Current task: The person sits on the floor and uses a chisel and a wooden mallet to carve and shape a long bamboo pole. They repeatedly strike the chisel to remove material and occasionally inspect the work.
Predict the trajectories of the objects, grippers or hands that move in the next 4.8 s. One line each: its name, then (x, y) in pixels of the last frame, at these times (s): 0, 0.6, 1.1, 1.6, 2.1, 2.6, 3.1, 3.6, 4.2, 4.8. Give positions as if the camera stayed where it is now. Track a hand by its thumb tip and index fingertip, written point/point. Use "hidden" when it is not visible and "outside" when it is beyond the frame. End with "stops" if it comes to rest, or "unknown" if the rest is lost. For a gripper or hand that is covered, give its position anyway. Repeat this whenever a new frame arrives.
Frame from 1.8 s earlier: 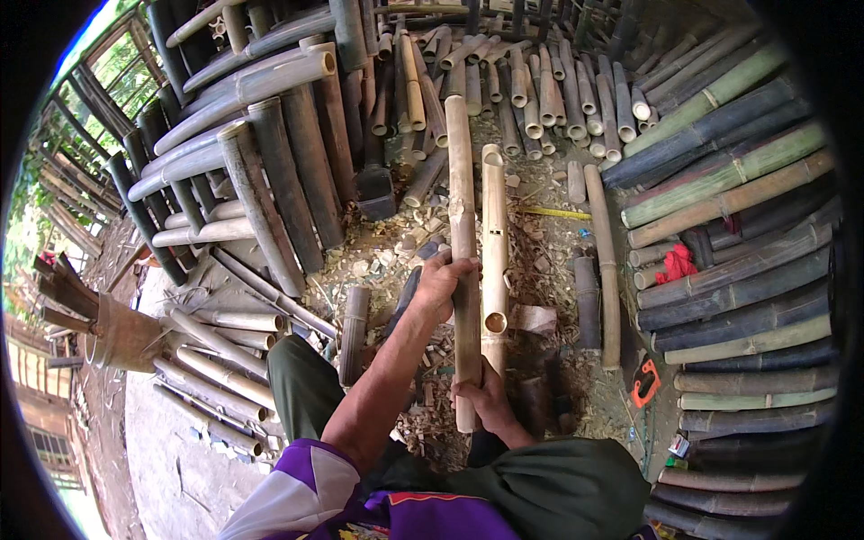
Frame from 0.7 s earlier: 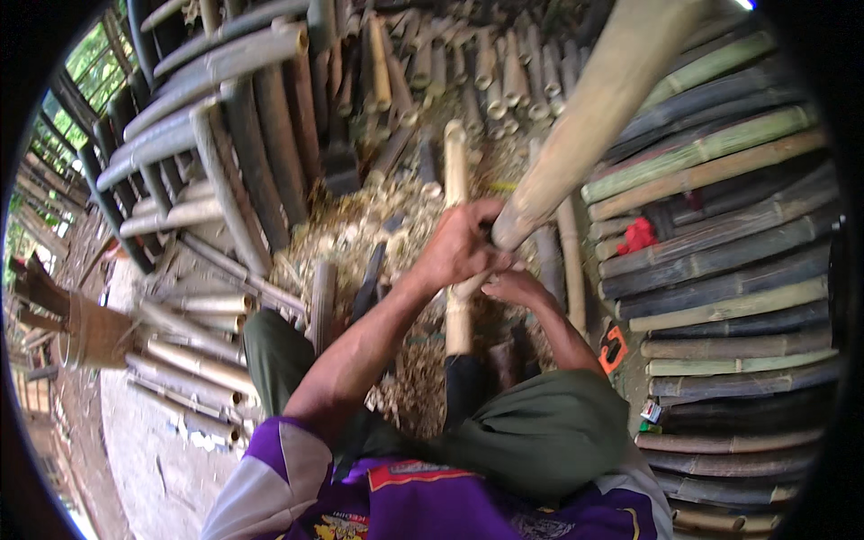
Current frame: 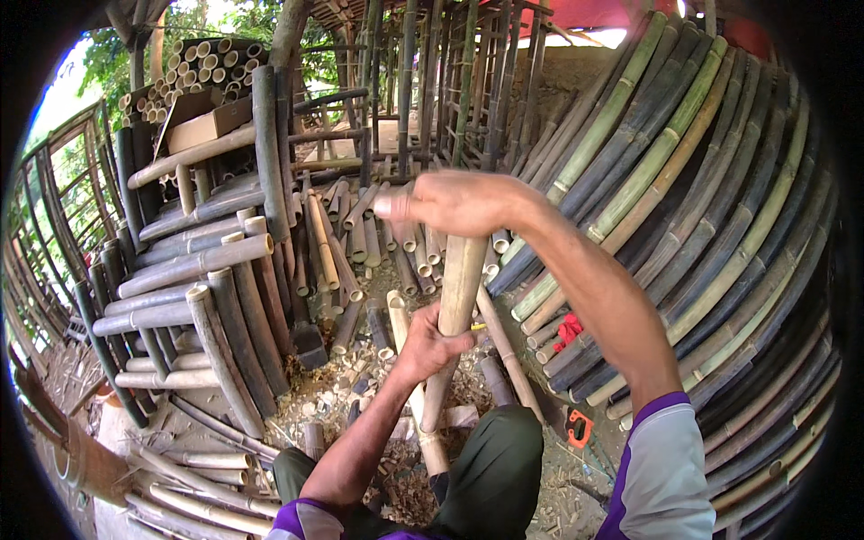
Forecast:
tan bamboo pole: (456, 310) (475, 339) (482, 355) (484, 388) (486, 382) (502, 344) (526, 346) (522, 352) stops
pale bamboo pole with holes: (416, 391) (416, 391) (416, 391) (416, 391) (416, 391) (416, 391) (416, 391) (416, 391) (387, 383) (403, 383)
left hand: (481, 338)/(469, 329) (490, 369)/(485, 348) (505, 370)/(492, 334) (476, 406)/(473, 395) (483, 402)/(478, 386) (513, 370)/(506, 370) (488, 426)/(471, 410) (437, 445)/(428, 433) (394, 436)/(394, 419) (391, 435)/(391, 417)
right hand: (381, 186)/(414, 214) (400, 262)/(471, 281) (476, 271)/(453, 239) (467, 364)/(484, 327) (478, 342)/(491, 334) (531, 377)/(540, 351) (541, 404)/(553, 394) (477, 421)/(486, 419) (436, 466)/(460, 459) (426, 444)/(448, 440)

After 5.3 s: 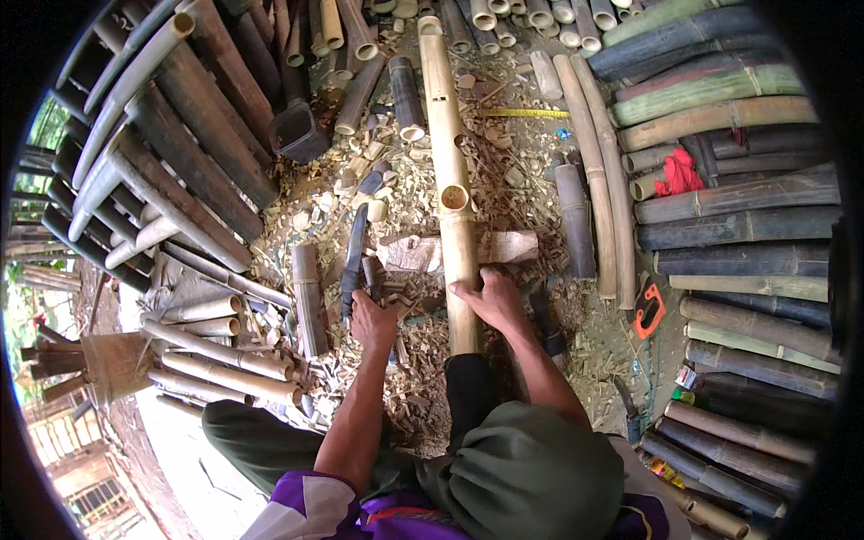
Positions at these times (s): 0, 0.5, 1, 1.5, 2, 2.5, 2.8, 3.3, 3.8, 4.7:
pale bamboo pole with holes: (454, 196) (458, 204) (458, 204) (458, 204) (458, 204) (458, 204) (464, 203) (457, 212) (458, 212) (436, 273)
chisel: (373, 286) (425, 310) (567, 302) (535, 301) (574, 295) (443, 351) (401, 375) (454, 406) (468, 380) (462, 274)
left hand: (391, 302)/(364, 297) (429, 302)/(425, 278) (484, 289)/(502, 269) (486, 281)/(500, 264) (486, 274)/(506, 259) (471, 395)/(491, 362) (440, 383)/(434, 362) (475, 408)/(462, 395) (482, 379)/(470, 369) (520, 238)/(511, 250)
right hand: (454, 287)/(477, 279) (490, 287)/(460, 308) (574, 289)/(559, 289) (514, 312)/(505, 290) (559, 293)/(561, 288) (477, 298)/(479, 293) (456, 316)/(490, 295) (450, 317)/(472, 303) (448, 319)/(455, 315) (519, 391)/(552, 362)

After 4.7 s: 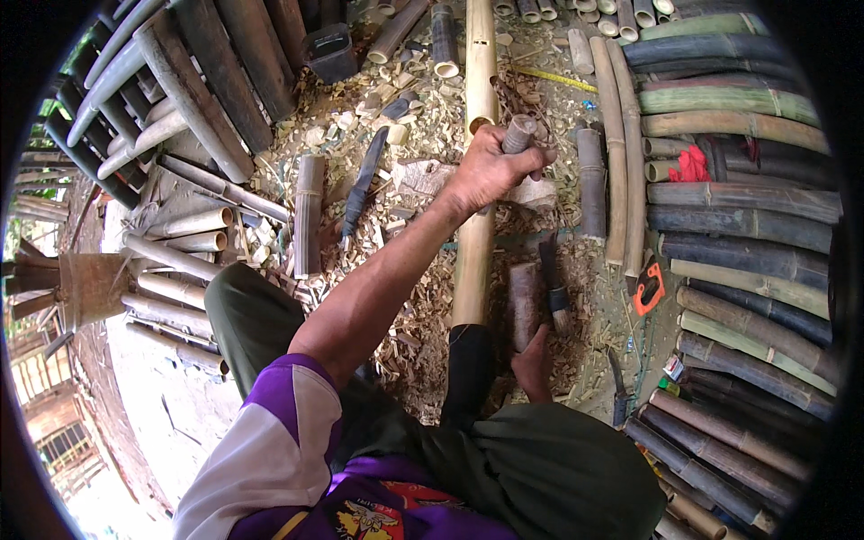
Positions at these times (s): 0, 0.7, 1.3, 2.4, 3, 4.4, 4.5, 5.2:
chisel: (510, 148) (505, 156) (496, 143) (516, 150) (531, 163) (492, 291) (493, 291) (521, 262)
wooden mallet: (525, 310) (698, 208) outside (597, 96) (714, 179) (566, 349) (571, 347) (676, 334)
left hand: (551, 158)/(539, 171) (540, 168)/(541, 166) (538, 131)/(524, 146) (552, 155)/(546, 167) (564, 175)/(542, 185) (482, 334)/(495, 313) (484, 331)/(497, 313) (530, 286)/(542, 265)
right hand: (511, 348)/(547, 323) (639, 286)/(686, 214) unknown

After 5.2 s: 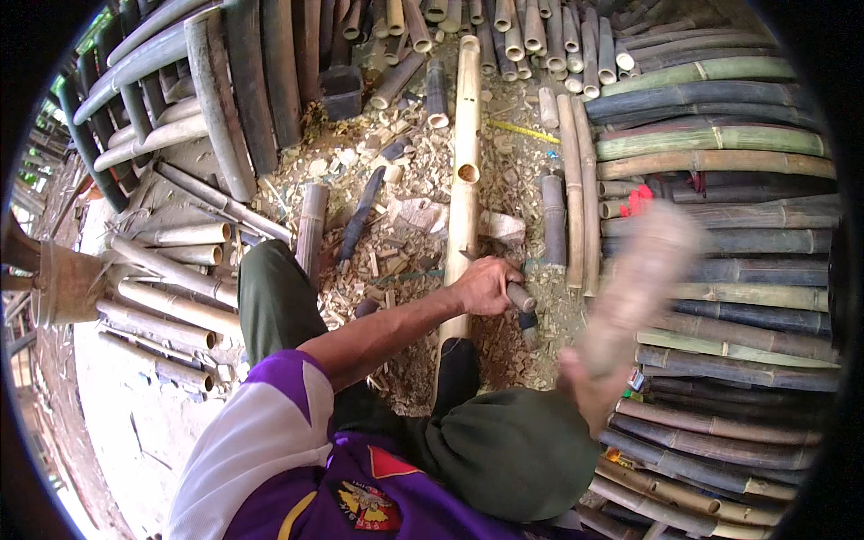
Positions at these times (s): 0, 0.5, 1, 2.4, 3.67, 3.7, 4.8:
chisel: (502, 283) (489, 204) (485, 307) (488, 310) (514, 200) (513, 199) (497, 272)
wooden mallet: (632, 297) (605, 312) (571, 345) (576, 354) (597, 330) (597, 329) (574, 180)
left hand: (510, 302)/(519, 286) (514, 209)/(498, 224) (482, 344)/(499, 324) (483, 346)/(502, 327) (543, 214)/(526, 216) (542, 214)/(525, 215) (513, 280)/(515, 272)
right hand: (591, 363)/(623, 340) (551, 356)/(591, 330) (540, 377)/(556, 357) (547, 382)/(565, 369) (573, 355)/(581, 340) (573, 354)/(581, 339) (571, 229)/(575, 205)

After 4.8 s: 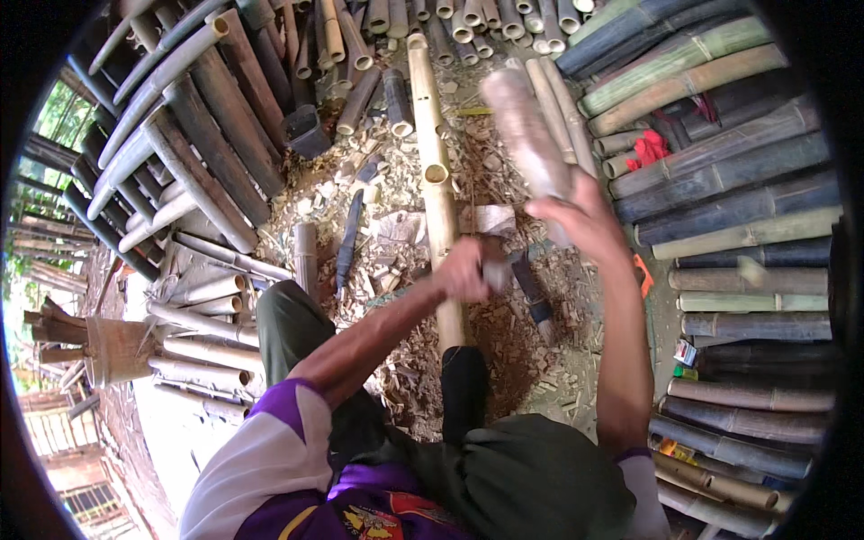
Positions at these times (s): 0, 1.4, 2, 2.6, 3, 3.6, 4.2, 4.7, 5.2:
pale bamboo pole with holes: (437, 196) (437, 196) (437, 196) (437, 196) (437, 196) (442, 191) (436, 162) (443, 164) (447, 169)
chisel: (483, 270) (451, 187) (444, 212) (442, 238) (361, 249) (343, 265) stops
wooden mallet: (529, 148) (549, 79) (453, 146) (501, 298) (467, 297) (428, 289) stops
left hand: (500, 275)/(501, 266) (485, 173)/(487, 176) (477, 194)/(471, 181) (459, 244)/(438, 245) (386, 257)/(365, 254) (430, 228)/(422, 212) (418, 237)/(416, 211) (421, 237)/(419, 212) (426, 232)/(421, 214)
right hand: (533, 205)/(540, 176) (524, 125)/(543, 105) (488, 187)/(504, 155) (505, 352)/(524, 331) (474, 326)/(493, 310) (459, 330)/(485, 324) (454, 330)/(493, 313) (458, 376)/(486, 374) (459, 381)/(487, 372)

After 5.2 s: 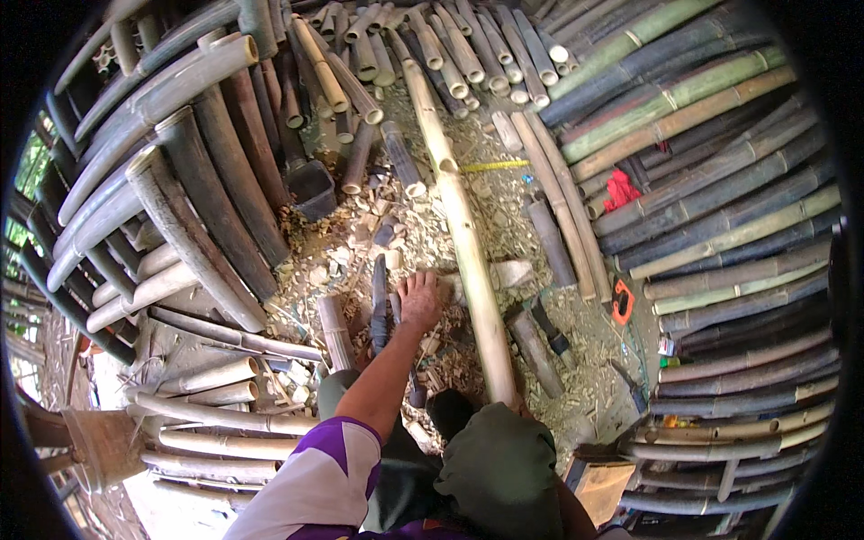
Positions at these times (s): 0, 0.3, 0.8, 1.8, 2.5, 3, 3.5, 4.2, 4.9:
long knife with black handle: (379, 304) (379, 304) (379, 304) (379, 304) (379, 304) (379, 304) (379, 304) (446, 293) (547, 289)
left hand: (441, 290)/(431, 273) (427, 297)/(422, 271) (438, 296)/(428, 274) (440, 291)/(430, 269) (439, 294)/(431, 271) (444, 290)/(432, 272) (430, 287)/(411, 273) (456, 329)/(443, 313) (511, 328)/(493, 335)
right hand: (495, 419)/(514, 404) (485, 413)/(501, 398) (500, 419)/(516, 405) (486, 370)/(510, 355) (484, 357)/(515, 338) (496, 354)/(513, 330) (493, 359)/(502, 339) (504, 311)/(491, 307) (538, 308)/(537, 295)

